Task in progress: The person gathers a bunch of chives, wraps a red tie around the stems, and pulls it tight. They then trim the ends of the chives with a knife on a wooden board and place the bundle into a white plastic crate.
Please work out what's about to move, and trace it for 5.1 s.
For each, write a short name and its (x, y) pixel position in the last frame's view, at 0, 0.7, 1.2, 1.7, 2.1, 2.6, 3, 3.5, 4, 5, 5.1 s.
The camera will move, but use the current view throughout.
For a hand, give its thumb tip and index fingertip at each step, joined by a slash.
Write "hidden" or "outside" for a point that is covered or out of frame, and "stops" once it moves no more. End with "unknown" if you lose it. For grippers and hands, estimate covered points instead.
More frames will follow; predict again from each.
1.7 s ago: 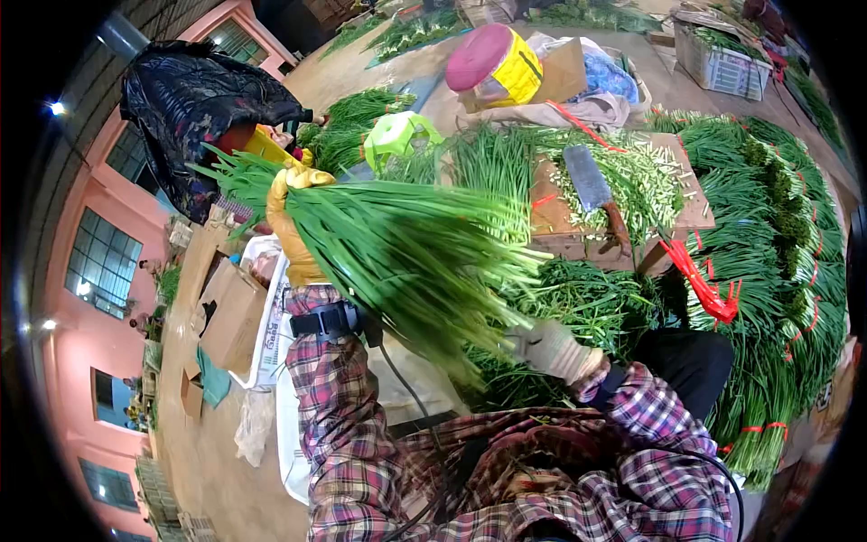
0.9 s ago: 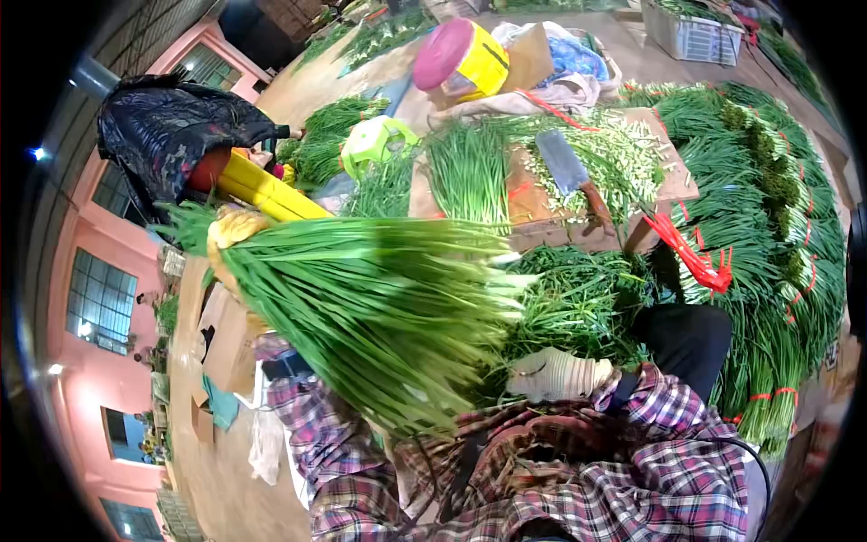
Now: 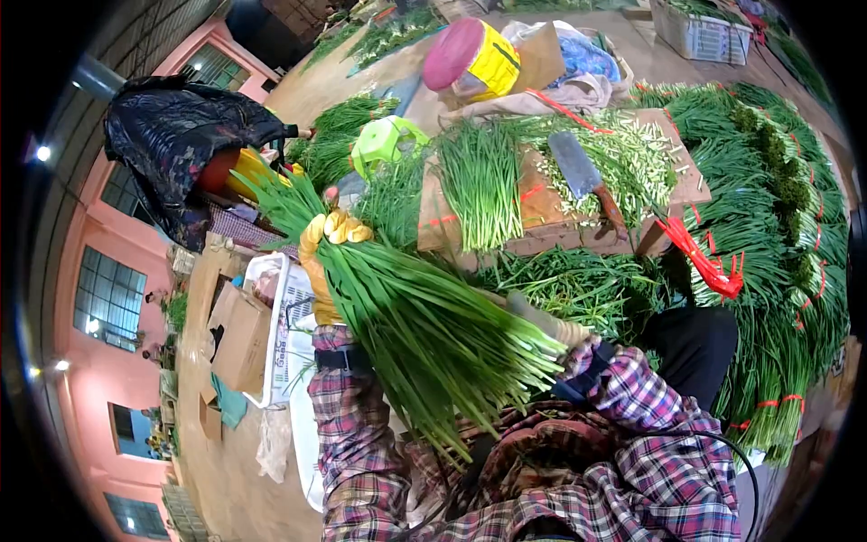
bunch of green chives: (406, 312) (473, 176) (485, 184) (473, 178) (474, 181) (477, 183) (483, 186) (482, 183) (479, 177) (470, 183) (470, 183)
left hand: (311, 219)/(321, 227) (444, 105)/(455, 105) (457, 127)/(463, 134) (470, 181)/(446, 193) (469, 187)/(455, 193) (471, 189)/(459, 190) (471, 187)/(463, 188) (465, 189)/(461, 191) (454, 184)/(439, 204) (429, 218)/(436, 217) (437, 215)/(441, 214)
right hand: (497, 288)/(453, 289) (501, 213)/(504, 200) (498, 205)/(508, 202) (474, 201)/(503, 198) (484, 196)/(513, 193) (499, 195)/(522, 196) (475, 295)/(472, 292) (468, 290)/(466, 296) (529, 199)/(535, 195) (534, 188)/(534, 184) (531, 189)/(532, 183)

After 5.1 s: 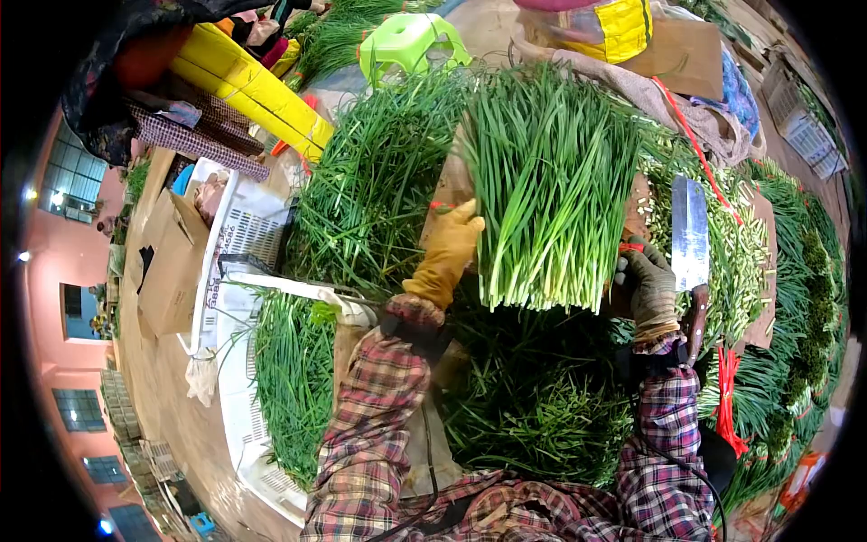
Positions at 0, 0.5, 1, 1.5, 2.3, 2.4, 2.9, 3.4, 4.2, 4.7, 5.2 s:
bunch of green chives: (551, 190) (551, 190) (551, 190) (551, 190) (516, 185) (517, 184) (517, 179) (502, 154) (511, 163) (535, 169) (543, 192)
red tie: (630, 247) (627, 233) (459, 207) (459, 208) (423, 186) (423, 184) (433, 176) (487, 182) (489, 190) (505, 194) (519, 226)
left hand: (472, 211)/(477, 205) (478, 210)/(470, 195) (444, 202)/(428, 194) (440, 204)/(428, 202) (422, 188)/(426, 188) (430, 188)/(434, 191) (441, 176)/(446, 178) (468, 183)/(466, 176) (478, 187)/(453, 159) (514, 206)/(502, 197) (528, 205)/(528, 154)
right hand: (632, 248)/(632, 235) (623, 234)/(622, 228) (618, 222)/(617, 219) (617, 223)/(614, 214) (581, 209)/(578, 204) (586, 210)/(582, 205) (575, 189)/(571, 180) (480, 191)/(470, 163) (507, 185)/(500, 179) (529, 206)/(522, 192) (538, 240)/(531, 234)

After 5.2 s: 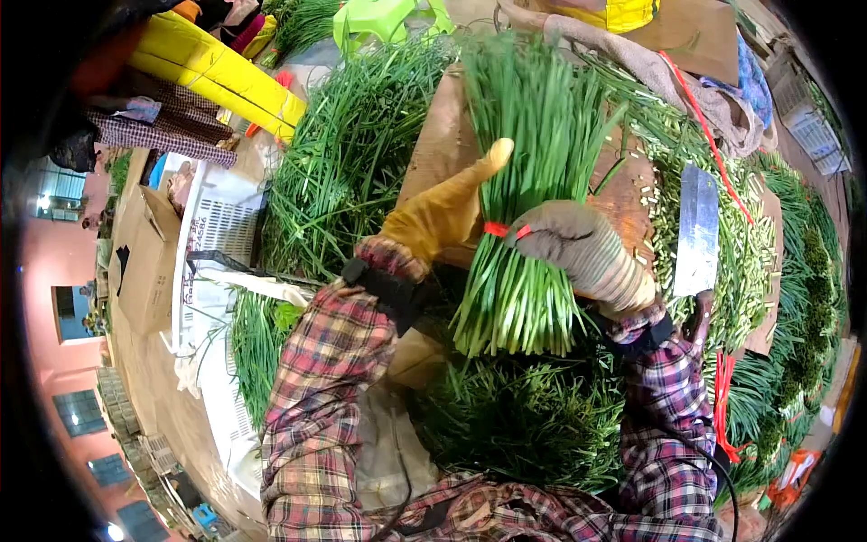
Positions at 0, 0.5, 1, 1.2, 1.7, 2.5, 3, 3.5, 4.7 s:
bunch of green chives: (531, 183) (632, 75) (595, 106) (618, 131) (630, 203) (638, 211) (637, 212) (656, 216) (648, 203)
red tie: (499, 230) (519, 151) (518, 222) (518, 219) (557, 193) (555, 188) (553, 180) (574, 201) (557, 177)
left hand: (512, 196)/(512, 134) (584, 107)/(592, 91) (556, 141)/(564, 87) (573, 147)/(587, 94) (533, 286)/(509, 169) (523, 220)/(529, 151) (537, 211)/(553, 149) (552, 238)/(550, 170) (548, 222)/(536, 178)
right hand: (522, 243)/(515, 235) (571, 213)/(547, 191) (551, 231)/(533, 210) (529, 227)/(522, 206) (571, 206)/(569, 205) (548, 202)/(545, 206) (538, 196)/(543, 195) (591, 147)/(588, 131) (563, 233)/(559, 211)

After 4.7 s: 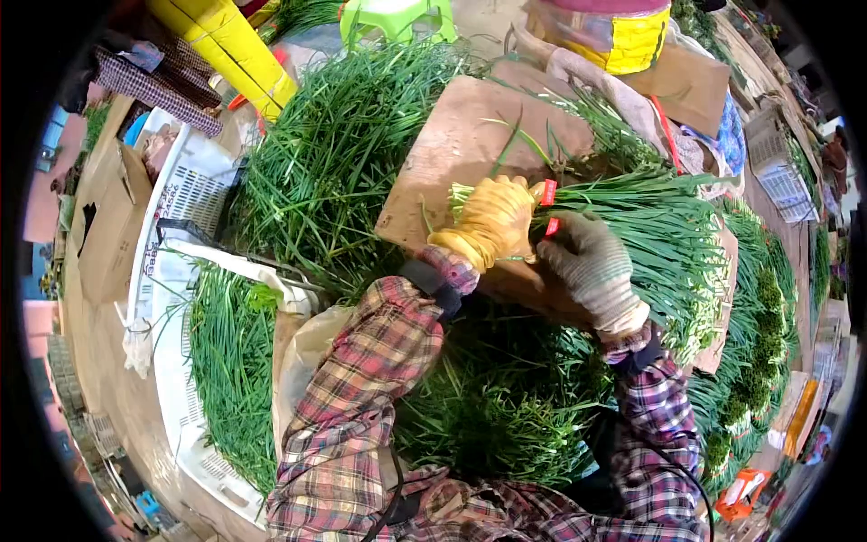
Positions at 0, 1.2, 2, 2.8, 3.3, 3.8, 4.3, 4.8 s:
bunch of green chives: (623, 230) (630, 208) (640, 213) (450, 449) outside (520, 269) (533, 240) (534, 229)
red tie: (547, 198) (547, 186) (540, 259) (447, 461) outside (487, 366) (591, 232) hidden
cleaver with wooden handle: (664, 341) (664, 341) (664, 341) (664, 341) (664, 341) (664, 341) (664, 341) (676, 291)
left hand: (530, 236)/(526, 195) (545, 222)/(530, 189) (514, 268)/(512, 190) (616, 424)/(631, 398) unknown
right hand: (549, 246)/(548, 227) (542, 197)/(545, 185) (541, 237)/(552, 227) outside (646, 539)/(655, 482) (564, 424)/(571, 399) (571, 273)/(575, 253) (661, 325)/(685, 304)

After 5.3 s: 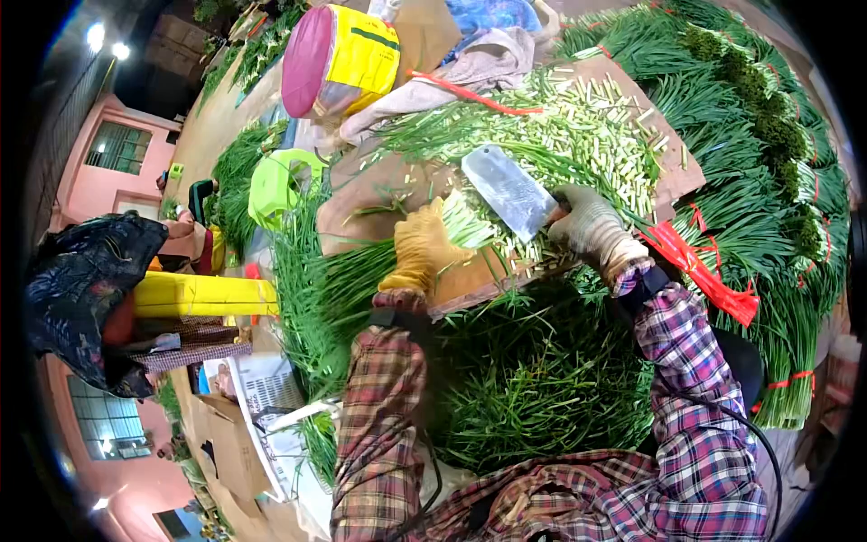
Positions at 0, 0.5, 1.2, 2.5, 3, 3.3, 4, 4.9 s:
bunch of green chives: (377, 268) (386, 290) (385, 283) (387, 277) (383, 279) (384, 283) (373, 310) (294, 430)
red tie: hidden hidden hidden hidden hidden hidden (417, 284) (360, 457)
cleaver with wooden handle: (522, 201) (505, 216) (492, 255) (487, 223) (464, 201) (535, 145) (535, 154) (535, 154)
left hand: (470, 256)/(441, 205) (487, 262)/(455, 227) (476, 266)/(450, 221) (483, 263)/(454, 212) (472, 253)/(450, 217) (478, 271)/(445, 214) (421, 312)/(454, 297) (320, 459)/(356, 404)
right hand: (555, 226)/(554, 204) (538, 271)/(551, 255) (526, 298)/(530, 283) (509, 258)/(520, 250) (492, 235)/(488, 221) (539, 178)/(556, 164) (453, 297)/(408, 246) (433, 501)/(422, 462)

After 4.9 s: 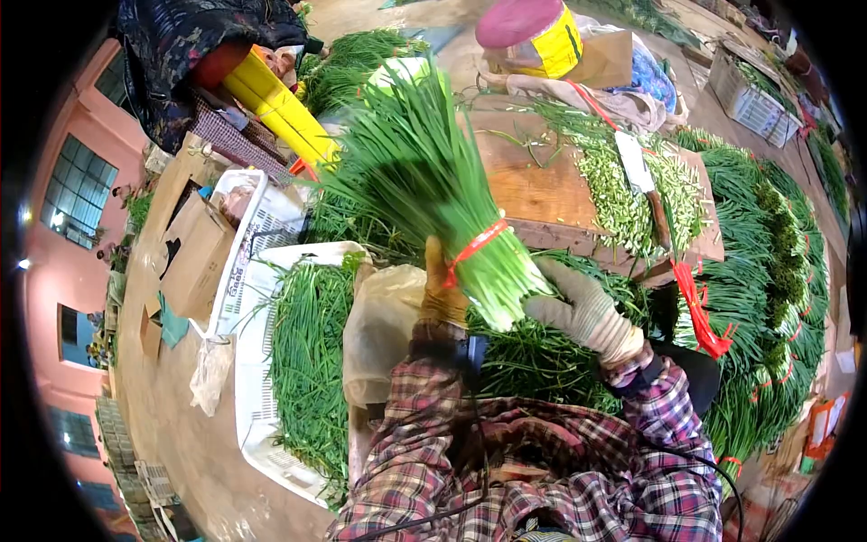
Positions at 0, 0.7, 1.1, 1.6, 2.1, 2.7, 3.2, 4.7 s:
bunch of green chives: (436, 190) (441, 223) (465, 229) (507, 229) (487, 229) (466, 230) (460, 223) (452, 227)
red tie: (474, 245) (471, 263) (485, 261) (513, 253) (490, 227) (475, 236) (471, 227) (473, 249)
left hand: (424, 234)/(483, 213) (427, 251)/(486, 237) (456, 242)/(492, 240) (489, 229)/(528, 235) (457, 226)/(518, 221) (436, 237)/(499, 224) (431, 242)/(491, 220) (444, 234)/(489, 233)
right hand: (531, 301)/(534, 267) (533, 313)/(536, 297) (558, 299)/(553, 299) (581, 319)/(577, 322) (596, 324)/(592, 285) (564, 372)/(576, 328) (580, 411)/(578, 379) (530, 354)/(534, 347)

